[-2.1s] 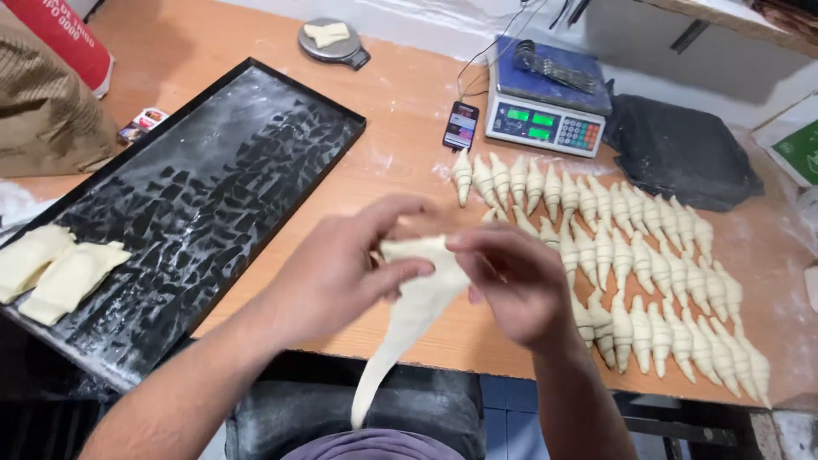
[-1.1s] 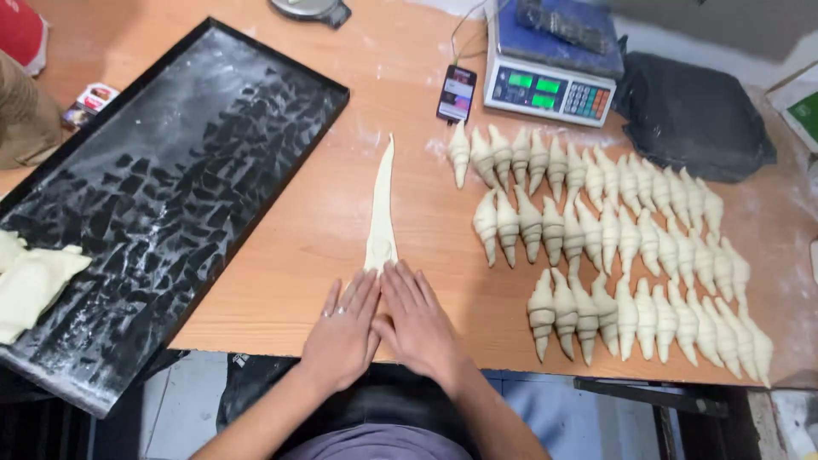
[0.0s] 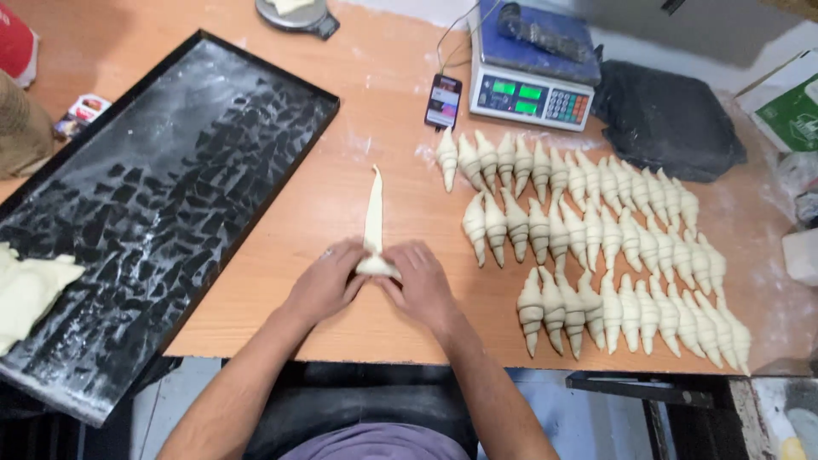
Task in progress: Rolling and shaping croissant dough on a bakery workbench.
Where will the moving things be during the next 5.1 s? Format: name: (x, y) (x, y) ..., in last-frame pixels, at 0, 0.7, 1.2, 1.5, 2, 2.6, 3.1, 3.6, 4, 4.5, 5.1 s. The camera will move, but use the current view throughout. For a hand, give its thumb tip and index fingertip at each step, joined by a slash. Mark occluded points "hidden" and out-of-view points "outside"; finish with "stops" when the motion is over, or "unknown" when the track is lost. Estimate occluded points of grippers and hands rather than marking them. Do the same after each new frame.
croissant dough piece: (374, 259) (373, 257) (370, 276) (373, 262) (373, 284) (379, 299) (378, 310) (370, 313) (379, 244) (449, 231) (463, 227)
left hand: (367, 278)/(367, 252) (371, 273)/(361, 227) (367, 340)/(358, 289) (369, 277)/(362, 232) (367, 341)/(362, 288) (371, 324)/(369, 286) (366, 316)/(370, 287) (418, 356)/(399, 304) (418, 211)/(409, 197) (466, 213)/(451, 214) (283, 299)/(276, 296)
right hand: (373, 277)/(387, 247) (370, 273)/(390, 225) (364, 347)/(374, 291) (368, 277)/(388, 229) (358, 352)/(375, 292) (379, 329)/(386, 291) (387, 317)/(389, 291) (392, 253)/(405, 248) (446, 307)/(452, 308) (446, 318)/(449, 316) (397, 309)/(405, 303)

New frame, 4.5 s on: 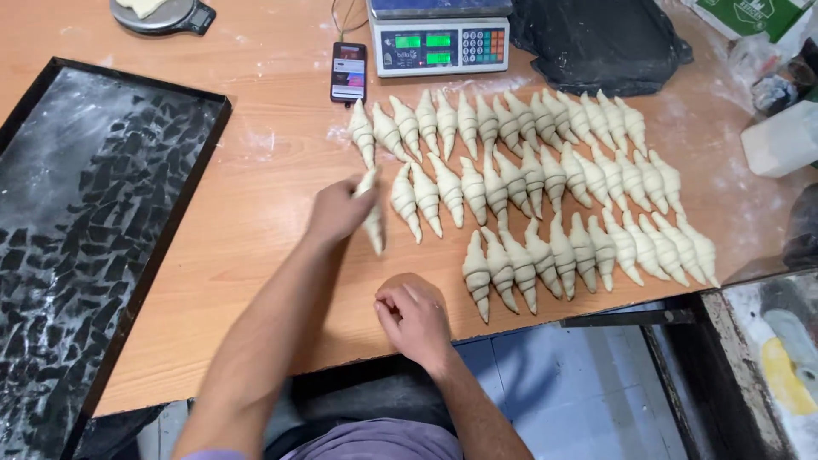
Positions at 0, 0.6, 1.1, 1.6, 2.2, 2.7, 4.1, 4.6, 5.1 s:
croissant dough piece: (371, 211) (387, 202) stops
croissant dough piece: outside outside outside (7, 294) (249, 300) (289, 298) (247, 282) (301, 304) (283, 282)
left hand: (380, 187)/(372, 191) (195, 328)/(189, 326) (180, 342)/(175, 329) (158, 318)/(176, 312) (212, 321)/(252, 298) (246, 312)/(285, 288) (122, 244)/(147, 258) (258, 337)/(255, 299) (230, 267)/(248, 219)
right hand: (377, 305)/(382, 301) (322, 308)/(329, 300) outside outside (224, 373)/(200, 362) (292, 300)/(293, 295) (427, 272)/(422, 279) (290, 324)/(287, 300) (296, 245)/(278, 225)

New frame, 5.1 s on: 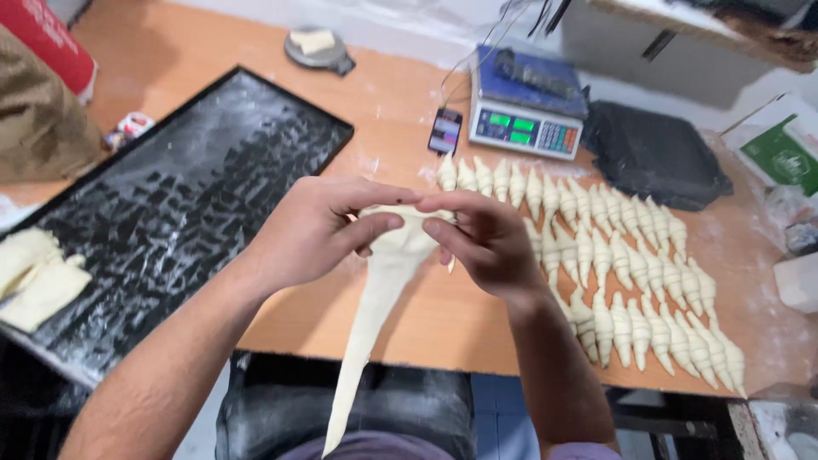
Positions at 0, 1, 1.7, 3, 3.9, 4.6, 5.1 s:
croissant dough piece: (394, 262) (373, 252) (371, 273) (368, 299) (372, 292) (381, 304) (379, 272)
left hand: (400, 224)/(417, 197) (369, 298)/(365, 255) (368, 322)/(364, 272) (346, 321)/(352, 298) (364, 352)/(362, 310) (369, 332)/(373, 302) (423, 255)/(394, 228)
right hand: (431, 229)/(426, 210) (364, 294)/(385, 255) (357, 327)/(384, 276) (381, 327)/(383, 301) (367, 352)/(376, 309) (380, 303)/(392, 298) (435, 304)/(450, 315)

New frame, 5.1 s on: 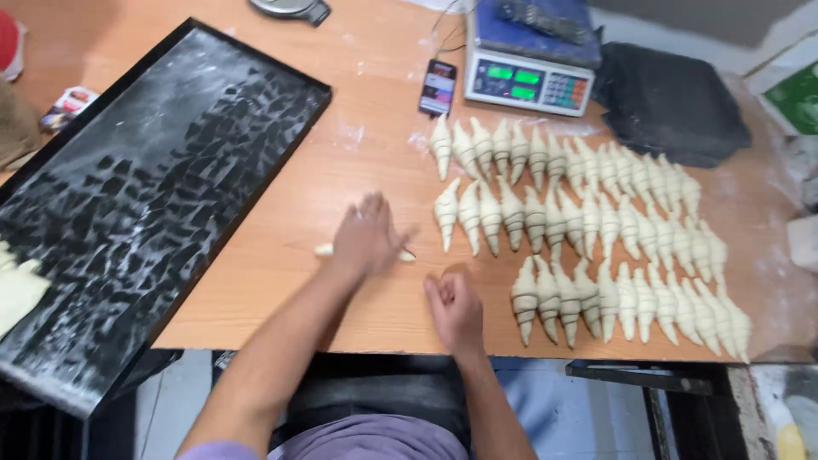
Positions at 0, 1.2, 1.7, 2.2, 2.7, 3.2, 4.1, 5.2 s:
croissant dough piece: (366, 252) (512, 303) stops
croissant dough piece: hidden outside outside outside outside outside (60, 181) (356, 310)
black floured baking tray: (138, 207) (138, 207) (138, 207) (138, 207) (100, 209) (107, 215) (147, 218) (147, 218)
left hand: (414, 229)/(381, 199) (271, 279)/(265, 270) (272, 291)/(260, 274) (218, 307)/(226, 283) (232, 292)/(231, 276) (230, 288)/(232, 275) (247, 284)/(250, 280) (324, 308)/(352, 299)
right hand: (428, 282)/(444, 293) (365, 345)/(370, 328) outside outside outside outside (70, 167)/(85, 144) (370, 312)/(364, 303)

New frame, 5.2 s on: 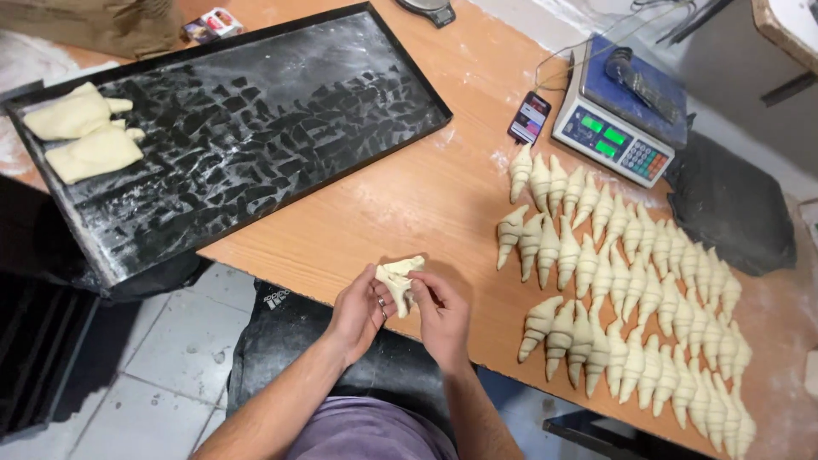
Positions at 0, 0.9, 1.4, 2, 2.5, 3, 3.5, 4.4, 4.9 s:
croissant dough piece: (399, 279) (415, 287) (429, 278) (400, 254) (390, 226) (503, 312) (533, 241) (444, 231) (432, 260)
left hand: (371, 267)/(396, 268) (377, 277)/(394, 259) (470, 269)/(457, 266) (419, 181)/(387, 178) (365, 188)/(366, 162) (481, 313)/(502, 274) (566, 216)/(586, 184) (417, 297)/(429, 249) (401, 297)/(417, 287)
right hand: (414, 284)/(410, 275) (520, 282)/(510, 276) (423, 293)/(419, 279) (434, 319)/(423, 331) (517, 299)/(515, 294) (506, 318)/(523, 288) (579, 212)/(585, 195) (416, 295)/(443, 253) (431, 308)/(432, 289)

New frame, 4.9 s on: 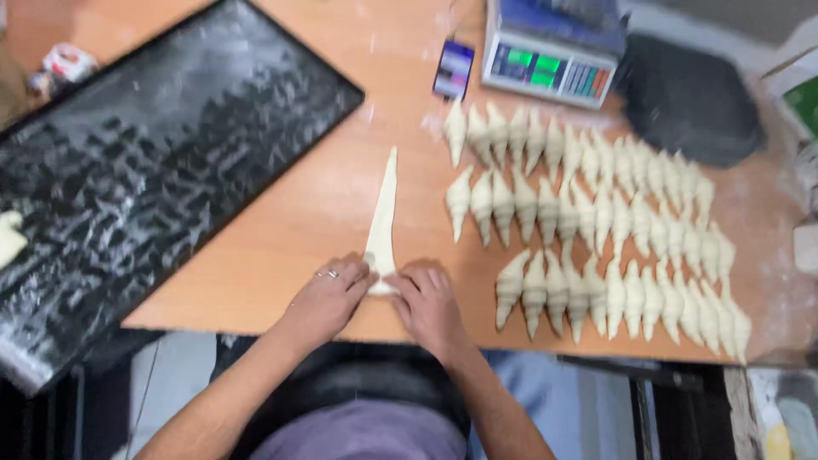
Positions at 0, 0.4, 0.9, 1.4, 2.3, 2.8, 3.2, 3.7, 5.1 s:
croissant dough piece: (381, 256) (384, 238) (379, 269) (383, 252) (376, 274) (375, 256) (361, 299) (364, 278) (431, 120)
left hand: (359, 303)/(374, 287) (380, 261)/(368, 210) (360, 321)/(367, 285) (379, 267)/(372, 226) (371, 284)/(370, 257) (377, 272)/(364, 216) (351, 298)/(357, 270) (415, 283)/(381, 231) (327, 250)/(329, 242)
right hand: (391, 306)/(386, 287) (374, 261)/(399, 215) (390, 319)/(391, 282) (384, 268)/(398, 236) (384, 284)/(392, 258) (374, 270)/(392, 225) (377, 301)/(374, 274) (418, 233)/(434, 236) (408, 284)/(412, 280)

